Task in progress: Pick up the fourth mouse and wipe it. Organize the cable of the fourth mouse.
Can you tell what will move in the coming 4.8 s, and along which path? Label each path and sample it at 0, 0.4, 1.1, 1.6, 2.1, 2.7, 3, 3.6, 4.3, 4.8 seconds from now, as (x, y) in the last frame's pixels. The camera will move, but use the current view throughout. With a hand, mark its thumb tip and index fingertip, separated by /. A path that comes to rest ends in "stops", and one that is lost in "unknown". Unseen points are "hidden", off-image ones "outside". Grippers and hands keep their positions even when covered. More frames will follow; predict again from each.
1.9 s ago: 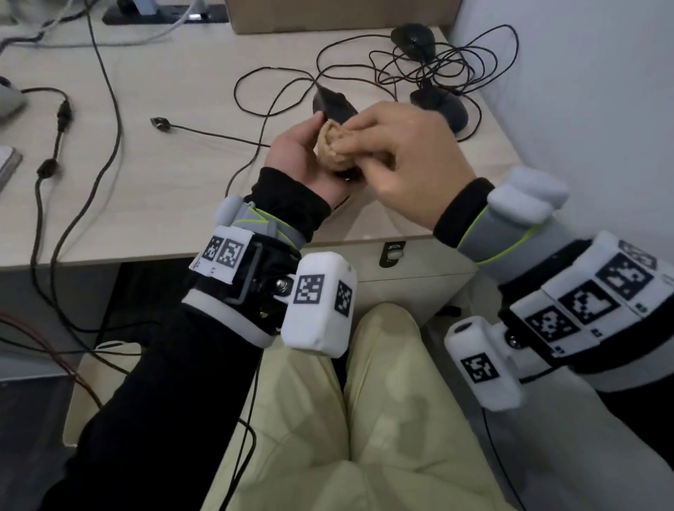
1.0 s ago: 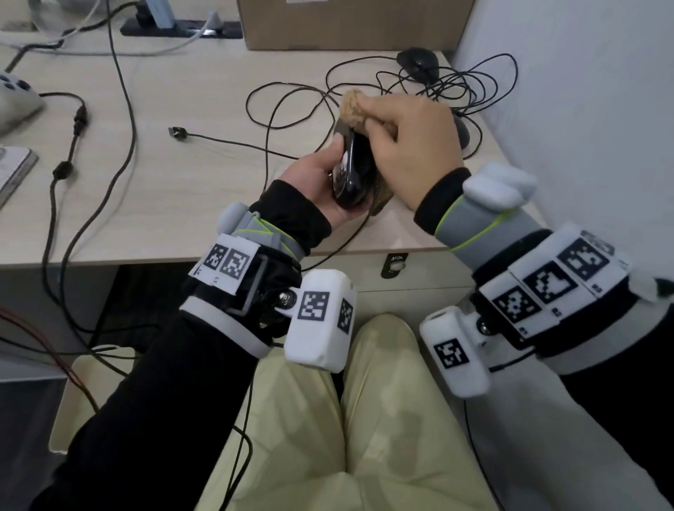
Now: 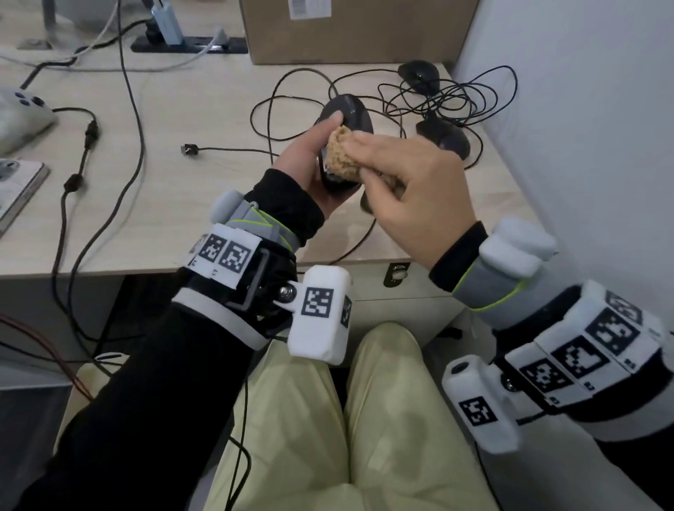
black wired mouse: (342, 142) (358, 159) (360, 170) (346, 154) (359, 156) (337, 152) (348, 148) (302, 82) (292, 143) (255, 174)
tan cleaning cloth: (345, 158) (380, 133) (369, 127) (349, 157) (389, 154) (410, 166) (421, 103) (424, 132) (426, 120) (370, 172)
left hand: (341, 116)/(365, 130) (325, 117)/(372, 140) (311, 118)/(373, 143) (296, 122)/(356, 134) (353, 132)/(373, 130) (339, 112)/(353, 133) (346, 124)/(356, 135) (299, 73)/(322, 80) (301, 114)/(304, 135) (260, 150)/(263, 167)
right hand: (369, 166)/(347, 139) (399, 128)/(374, 106) (388, 127)/(355, 120) (371, 161)/(346, 134) (403, 121)/(389, 99) (421, 117)/(395, 103) (430, 69)/(419, 38) (393, 18)/(390, 92) (401, 8)/(405, 74) (323, 115)/(340, 148)

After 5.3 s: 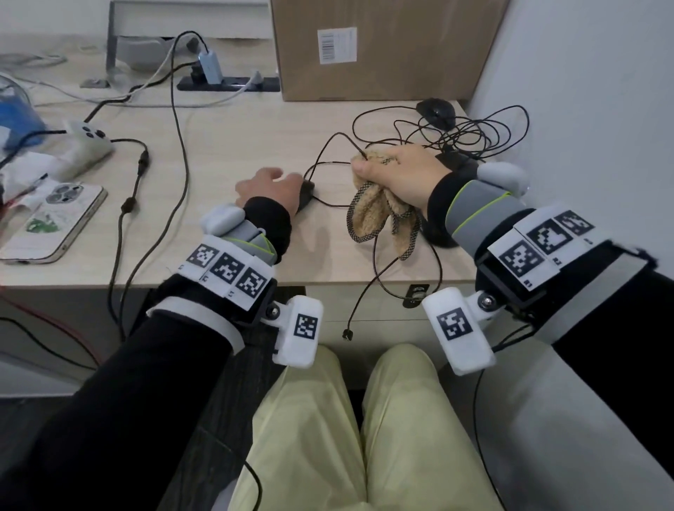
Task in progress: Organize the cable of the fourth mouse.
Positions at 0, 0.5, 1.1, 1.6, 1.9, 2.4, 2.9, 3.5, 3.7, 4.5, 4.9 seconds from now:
tan cleaning cloth: (381, 205) (430, 213) (431, 216) (486, 211) (443, 224) (478, 204) (458, 220) (435, 222) (490, 214) (483, 217) (467, 210)
left hand: (293, 165)/(295, 176) (276, 126)/(287, 126) (412, 141)/(417, 163) (270, 119)/(296, 139) (421, 130)/(435, 157) (265, 122)/(294, 139) (325, 123)/(357, 138) (423, 138)/(444, 153) (295, 127)/(326, 139) (306, 127)/(342, 134) (350, 123)/(367, 171)
right hand: (348, 161)/(355, 178) (392, 175)/(405, 193) (403, 169)/(417, 188) (479, 158)/(481, 177) (421, 162)/(430, 186) (473, 137)/(478, 153) (446, 158)/(467, 179) (410, 165)/(418, 189) (483, 151)/(501, 174) (474, 155)/(490, 181) (462, 147)/(472, 171)

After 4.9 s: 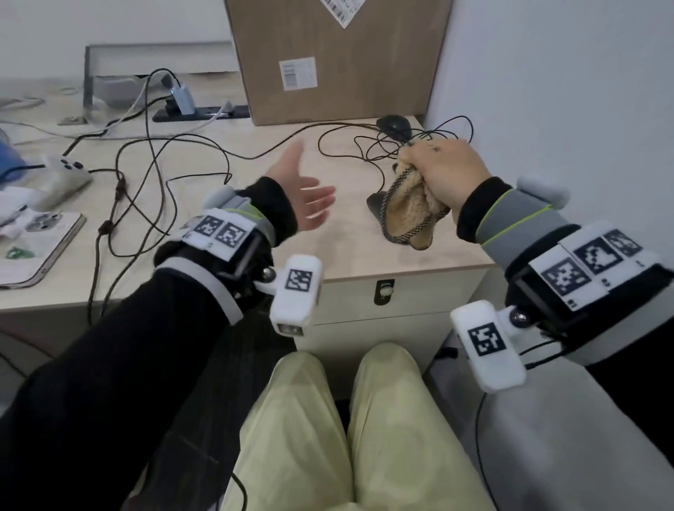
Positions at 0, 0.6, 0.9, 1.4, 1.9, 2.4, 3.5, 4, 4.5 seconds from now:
black wired mouse: (240, 210) (240, 210) (240, 210) (240, 210) (240, 210) (240, 210) (240, 210) (240, 210) (260, 196)
tan cleaning cloth: (410, 205) (397, 227) (395, 206) (398, 185) (384, 193) (367, 191) (395, 167) (287, 217) (296, 227)
left hand: (304, 139)/(326, 180) (338, 158)/(367, 169) (347, 135)/(365, 160) (360, 159)/(358, 157) (336, 143)/(334, 142) (348, 147)/(345, 144) (321, 143)/(327, 151) (195, 204)/(179, 207) (259, 186)/(259, 186)
right hand: (399, 152)/(408, 171) (367, 201)/(361, 202) (370, 189)/(367, 181) (391, 134)/(384, 140) (372, 158)/(364, 151) (352, 165)/(345, 163) (366, 143)/(377, 142) (252, 195)/(273, 190) (269, 207)/(284, 206)

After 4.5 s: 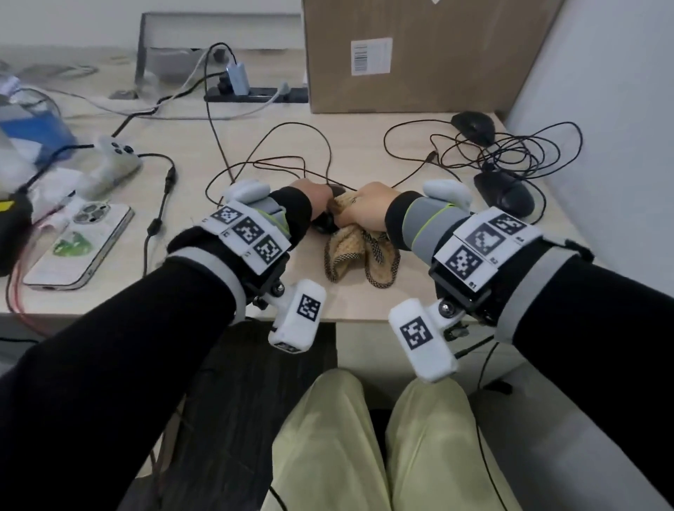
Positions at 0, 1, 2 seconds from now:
black wired mouse: (327, 211) hidden (406, 181)
tan cleaning cloth: (360, 244) (430, 147) (384, 242)
left hand: (323, 195)/(320, 191) (428, 135)/(420, 153) (339, 191)/(343, 187)
right hand: (333, 221)/(347, 218) (451, 78)/(427, 100) (429, 231)/(432, 203)

